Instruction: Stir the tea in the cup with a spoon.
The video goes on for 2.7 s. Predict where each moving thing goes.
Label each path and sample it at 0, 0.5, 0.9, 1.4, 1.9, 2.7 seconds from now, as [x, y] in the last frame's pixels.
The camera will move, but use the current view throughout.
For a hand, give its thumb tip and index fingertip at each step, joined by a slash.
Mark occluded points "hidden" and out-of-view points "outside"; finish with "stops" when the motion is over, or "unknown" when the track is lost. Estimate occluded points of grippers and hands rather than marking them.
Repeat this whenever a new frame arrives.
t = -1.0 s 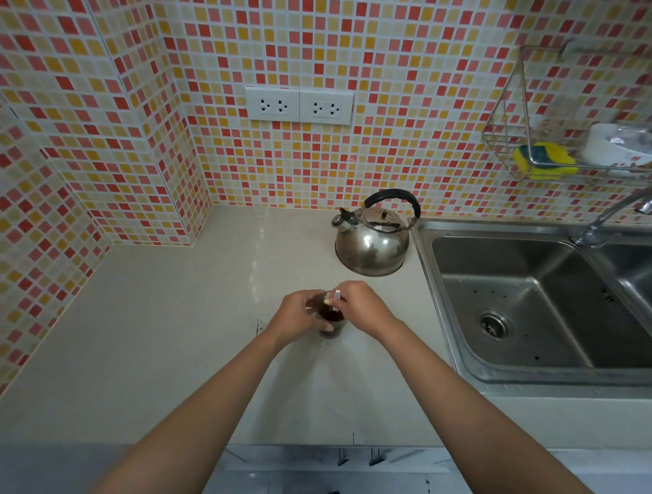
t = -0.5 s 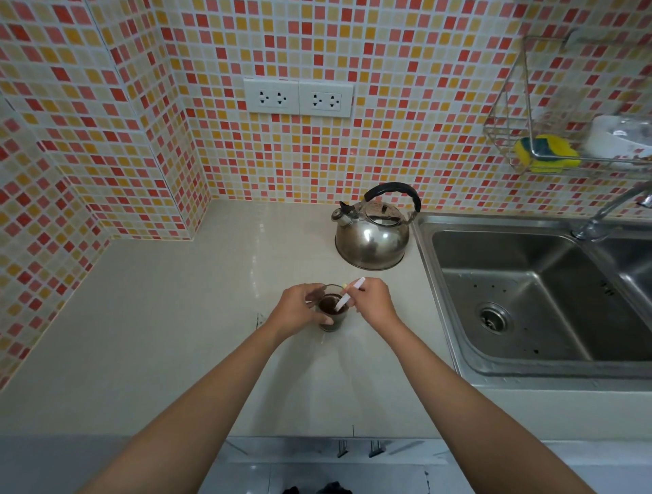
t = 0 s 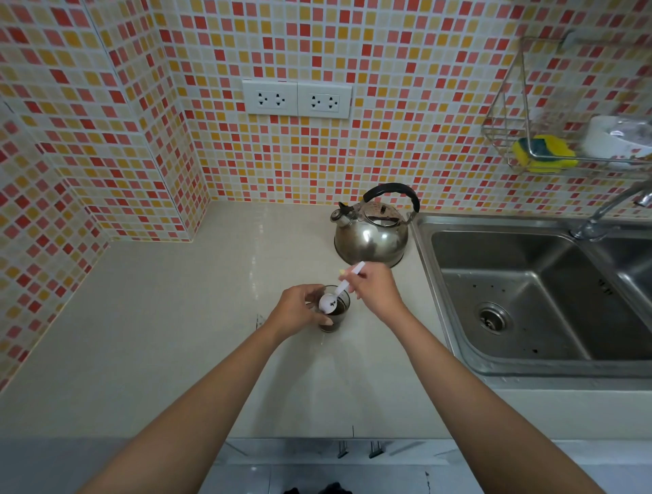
right hand: [345, 272]/[341, 281] [335, 290]/[335, 299] [332, 288]/[333, 298] [347, 287]/[341, 296] [345, 287]/[344, 297] [342, 297]/[345, 301]

